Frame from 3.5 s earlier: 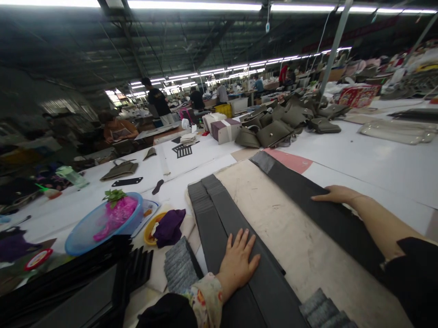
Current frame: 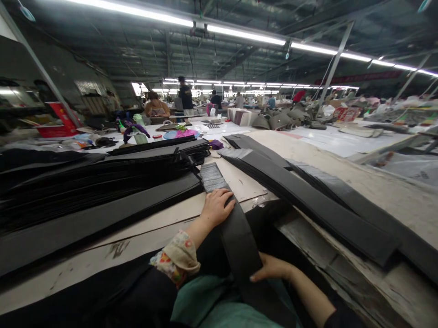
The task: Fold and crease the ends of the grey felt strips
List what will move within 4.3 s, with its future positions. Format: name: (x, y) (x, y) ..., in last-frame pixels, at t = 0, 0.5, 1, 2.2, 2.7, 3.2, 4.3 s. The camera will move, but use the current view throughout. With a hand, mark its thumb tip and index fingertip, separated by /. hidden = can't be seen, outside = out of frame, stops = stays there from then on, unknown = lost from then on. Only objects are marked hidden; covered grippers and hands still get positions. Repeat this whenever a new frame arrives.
stack of grey felt strips with fanned ends: (237, 235) (224, 203) stops
left hand: (234, 202)/(234, 195) (232, 206)/(234, 197) (229, 209)/(234, 201) (218, 196)/(218, 193) (223, 195)/(224, 191) (221, 197)/(227, 192) (224, 198)/(232, 196)

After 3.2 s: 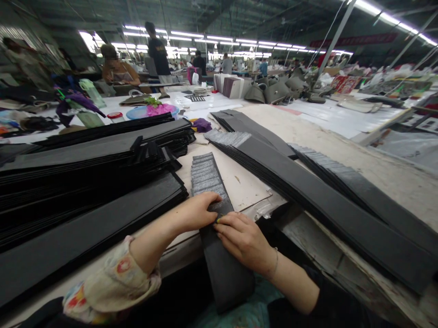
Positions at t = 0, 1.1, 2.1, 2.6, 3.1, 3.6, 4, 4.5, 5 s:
left hand: (214, 215)/(223, 203) (219, 216)/(229, 209) (208, 221)/(211, 213) (203, 228)/(211, 217) (191, 237)/(204, 221) (207, 207)/(209, 205) (210, 208)/(207, 204) (213, 207)/(224, 199) (215, 206)/(227, 203)
right hand: (221, 236)/(213, 228) (229, 222)/(228, 210) (222, 216)/(212, 210) (219, 226)/(213, 214) (215, 230)/(210, 214) (216, 229)/(211, 214) (216, 229)/(211, 214) (218, 228)/(213, 213) (218, 228)/(215, 214)

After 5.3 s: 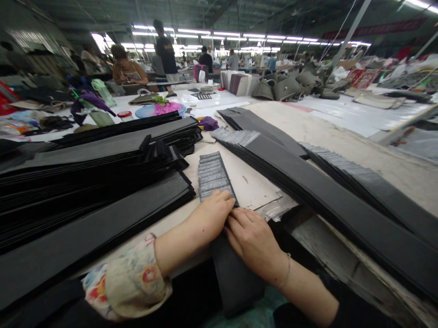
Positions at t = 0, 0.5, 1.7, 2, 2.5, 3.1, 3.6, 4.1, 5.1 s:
left hand: (229, 209)/(235, 209) (218, 216)/(224, 205) (203, 224)/(210, 217) (197, 202)/(201, 200) (208, 195)/(209, 196) (223, 202)/(227, 199) (223, 202)/(231, 195) (226, 203)/(232, 203) (216, 214)/(219, 201)
right hand: (227, 229)/(223, 219) (226, 220)/(226, 220) (222, 221)/(221, 213) (222, 219)/(221, 213) (223, 218)/(220, 211) (224, 220)/(222, 213) (225, 222)/(224, 217) (227, 220)/(225, 218) (226, 214)/(225, 193)

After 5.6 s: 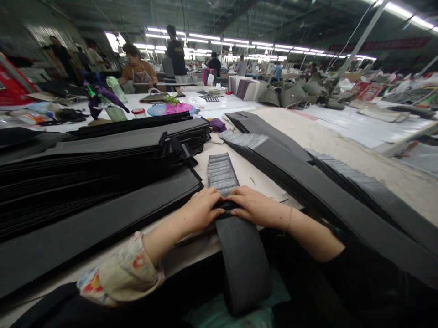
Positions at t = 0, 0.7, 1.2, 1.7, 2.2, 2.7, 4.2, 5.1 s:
left hand: (224, 212)/(225, 204) (214, 213)/(220, 208) (214, 194)/(214, 197) (218, 191)/(219, 193) (230, 195)/(239, 184) (233, 193)/(238, 189) (218, 198)/(225, 195) (208, 193)/(216, 191)
right hand: (232, 213)/(225, 202) (224, 215)/(222, 202) (227, 214)/(223, 202) (227, 214)/(224, 201) (229, 215)/(227, 203) (230, 214)/(228, 204) (227, 203)/(228, 193) (227, 201)/(232, 201)

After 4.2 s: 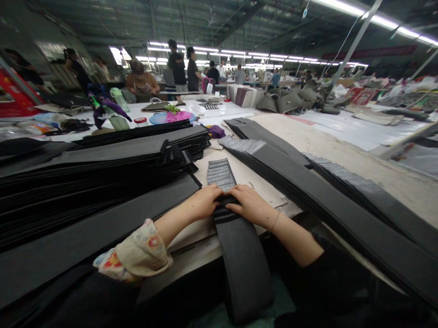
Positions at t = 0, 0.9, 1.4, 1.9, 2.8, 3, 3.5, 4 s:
left hand: (218, 203)/(225, 200) (208, 198)/(216, 196) (220, 192)/(222, 191) (225, 195)/(225, 194) (232, 195)/(237, 191) (233, 195)/(238, 195) (231, 198)/(238, 200) (231, 198)/(237, 195)
right hand: (227, 208)/(227, 198) (226, 206)/(232, 206) (228, 206)/(232, 207) (228, 206)/(232, 207) (229, 215)/(229, 211) (229, 215)/(229, 211) (247, 204)/(240, 195) (240, 203)/(237, 186)

